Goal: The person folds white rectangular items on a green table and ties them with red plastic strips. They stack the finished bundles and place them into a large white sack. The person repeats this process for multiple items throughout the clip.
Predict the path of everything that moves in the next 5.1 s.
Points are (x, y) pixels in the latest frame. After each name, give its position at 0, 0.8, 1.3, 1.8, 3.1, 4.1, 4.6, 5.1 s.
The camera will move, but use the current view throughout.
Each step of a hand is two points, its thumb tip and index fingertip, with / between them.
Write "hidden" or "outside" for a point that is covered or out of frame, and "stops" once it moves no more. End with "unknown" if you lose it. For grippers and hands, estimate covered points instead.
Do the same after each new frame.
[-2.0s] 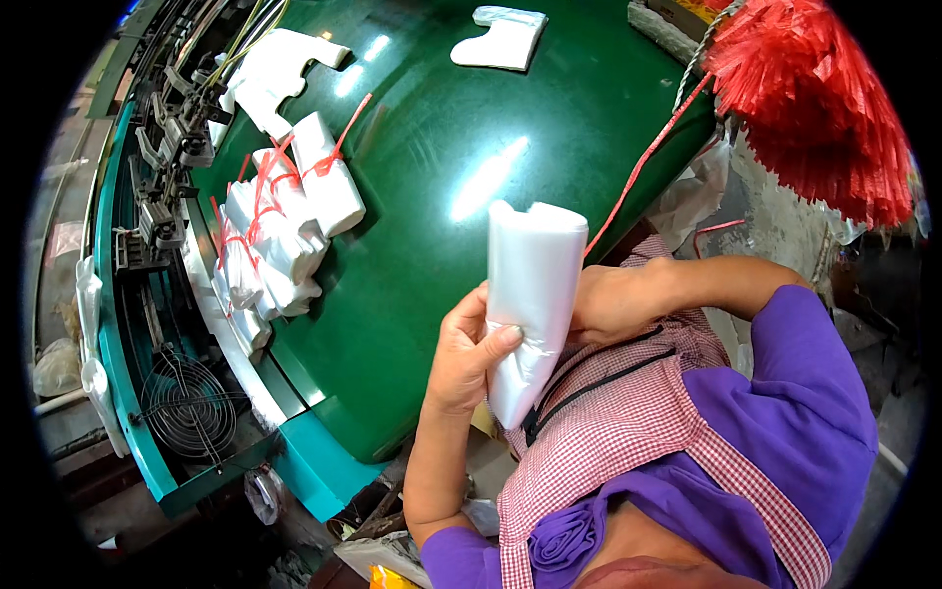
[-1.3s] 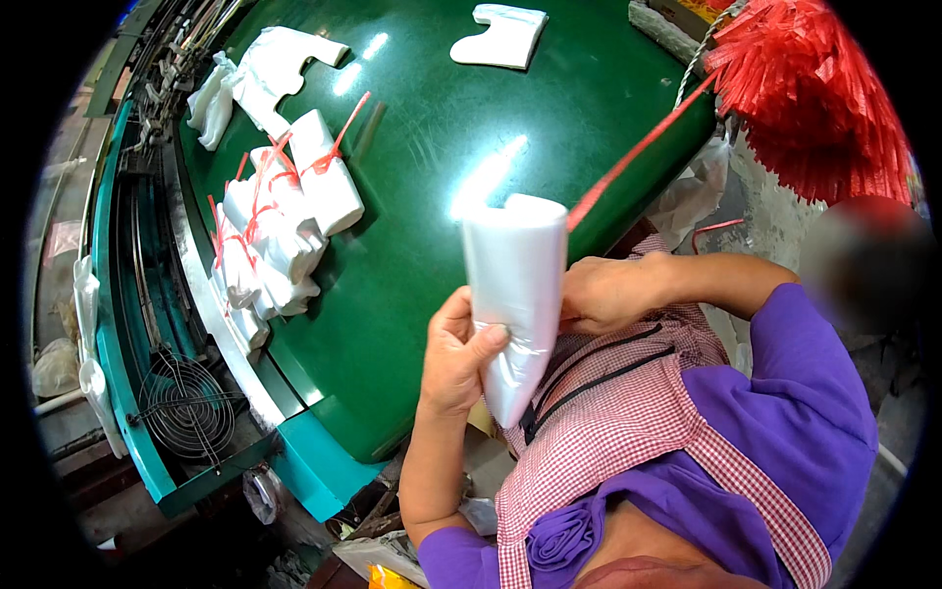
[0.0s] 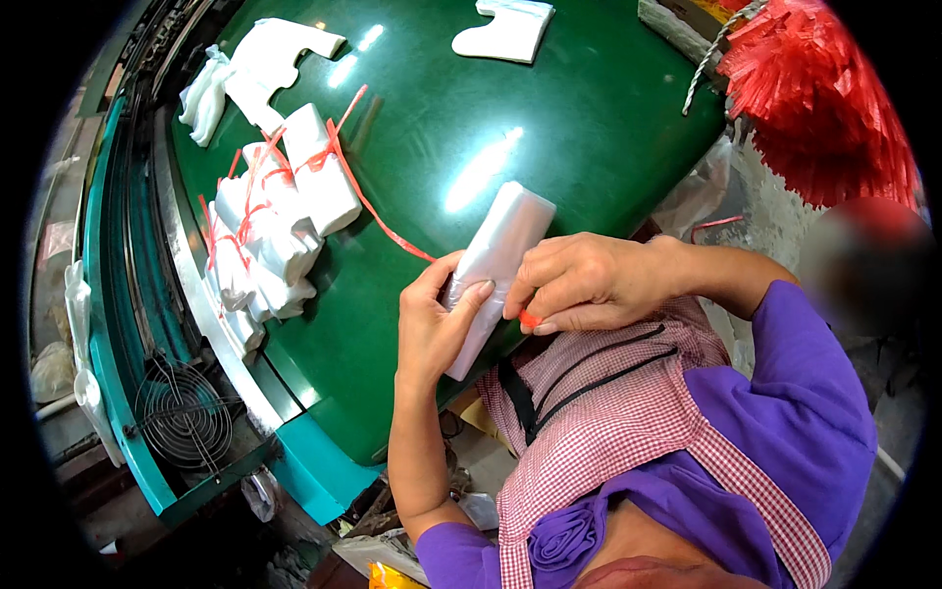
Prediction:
folded white plastic bag bundle: (493, 272) (443, 211) (434, 215) stops
red plastic tie strip: (405, 243) (425, 195) (416, 184) (416, 190) (413, 213) stops
left hand: (488, 287)/(475, 258) (434, 215)/(422, 197) (421, 213)/(404, 201) (392, 210)/(390, 194) (390, 210)/(390, 210) stops
right hand: (547, 336)/(539, 325) (406, 175)/(395, 194) (420, 171)/(384, 180) (429, 187)/(398, 201) (426, 211)/(407, 216) stops

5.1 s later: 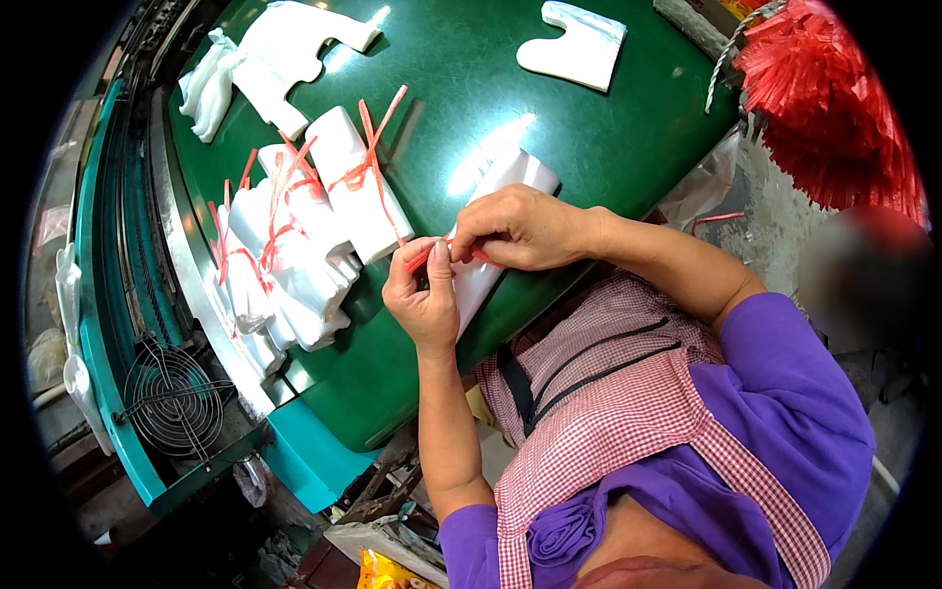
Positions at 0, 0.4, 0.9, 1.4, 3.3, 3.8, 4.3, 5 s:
right hand: (486, 250)/(462, 254) (484, 258)/(463, 258) (478, 265)/(460, 259) stops

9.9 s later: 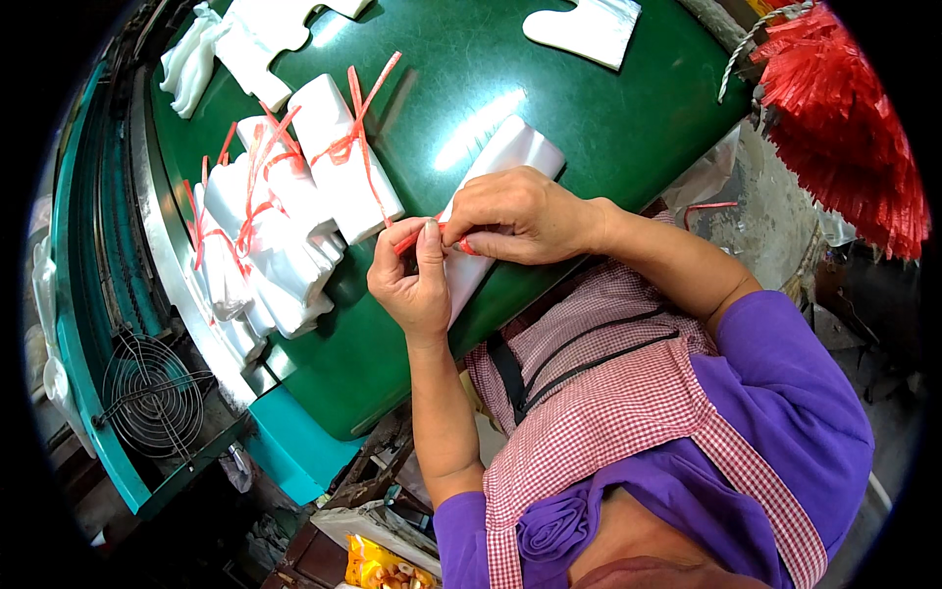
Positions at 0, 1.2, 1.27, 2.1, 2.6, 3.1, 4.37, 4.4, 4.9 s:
folded white plastic bag bundle: (483, 231) (482, 232) (482, 231) (483, 230) (487, 223) (495, 227) (495, 229) (479, 216) (345, 99)
red plastic tie strip: (464, 246) (463, 247) (463, 246) (464, 245) (453, 242) (482, 225) (452, 210) (503, 200) (359, 94)
right hand: (471, 247)/(457, 241) (469, 248)/(458, 241) (468, 248)/(458, 241) (469, 245)/(457, 240) (473, 267)/(461, 257) (476, 203)/(450, 212) (536, 221)/(458, 209) (521, 205)/(449, 178) (421, 101)/(415, 52)

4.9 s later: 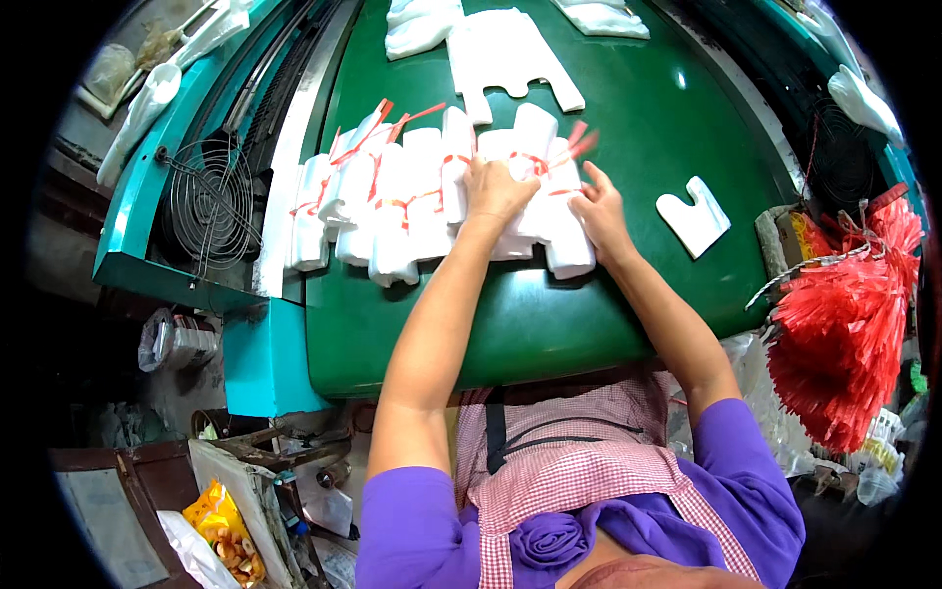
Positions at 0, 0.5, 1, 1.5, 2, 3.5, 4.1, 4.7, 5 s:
folded white plastic bag bundle: (530, 159) (504, 161) (492, 163) (507, 162) (498, 163) (467, 180) (471, 183) stops
bunch of tied white bag bundles: (419, 199) (427, 185) (416, 191) (424, 186) (436, 186) (414, 193) (428, 200) stops
tied white bag bundle: (355, 166) (355, 166) (332, 156) (583, 157) (555, 160) (513, 170) (518, 170) stops
left hand: (530, 182)/(501, 167) (434, 163)/(419, 123) (322, 179)/(324, 172) (468, 185)/(459, 166) (486, 175)/(423, 146) (350, 187)/(333, 185) (366, 198)/(343, 179) (382, 198)/(360, 184) (331, 225)/(309, 205)
right hand: (571, 200)/(585, 164) (506, 156)/(539, 132) (500, 161)/(527, 133) (571, 152)/(578, 133) (506, 168)/(540, 110) (484, 179)/(524, 125) (496, 183)/(529, 126) stops

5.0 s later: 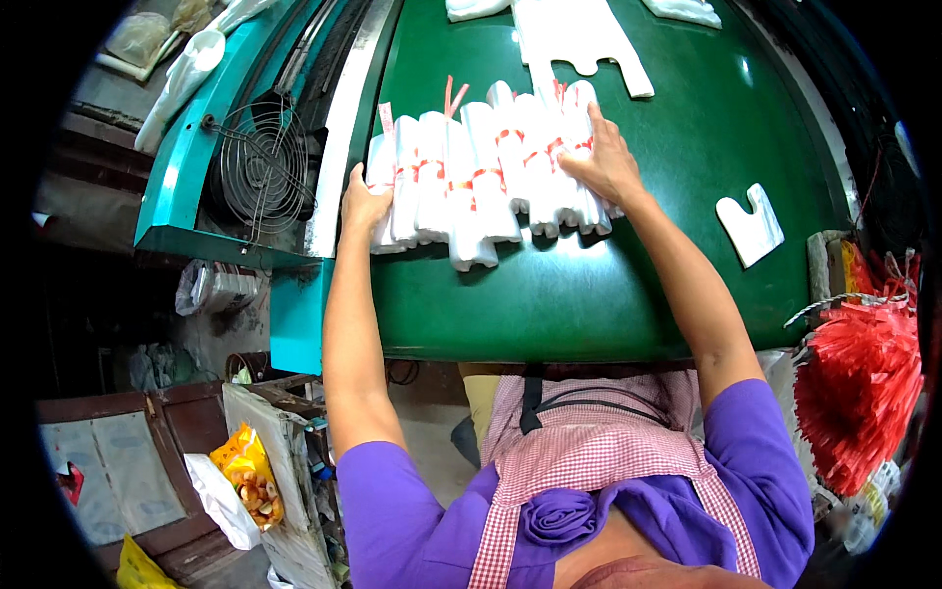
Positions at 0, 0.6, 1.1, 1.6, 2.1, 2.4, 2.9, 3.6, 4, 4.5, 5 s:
folded white plastic bag bundle: (539, 159) (530, 162) (500, 185) (507, 197) (509, 249) (505, 218) (458, 233) (316, 301) (351, 310) hidden hidden
bunch of tied white bag bundles: (489, 172) (489, 176) (468, 199) (473, 207) (484, 260) (490, 249) (455, 271) (313, 322) (346, 333) (364, 318) (378, 338)
tied white bag bundle: (584, 152) (574, 152) (538, 175) (548, 186) (550, 244) (543, 189) (459, 197) hidden hidden hidden hidden
large white and yellow sack: (234, 484) (234, 484) (234, 484) (234, 484) (234, 484) (234, 484) (234, 484) (234, 484) (234, 484) (365, 323) (381, 320)
left hand: (385, 186)/(362, 164) (431, 192)/(373, 157) (438, 205)/(372, 187) (459, 245)/(375, 215) (483, 285)/(405, 242) (483, 270)/(402, 246) (467, 286)/(371, 339) (340, 323)/(294, 359) (369, 349)/(325, 352) (369, 270)/(355, 251) (386, 291)/(385, 284)
right hand: (561, 161)/(595, 106) (553, 165)/(587, 106) (513, 198)/(541, 132) (532, 223)/(565, 151) (530, 276)/(568, 210) (532, 248)/(552, 185) (486, 239)/(452, 184) (354, 289)/(321, 249) (381, 298)/(342, 261) (371, 264)/(363, 253) (378, 268)/(383, 263)

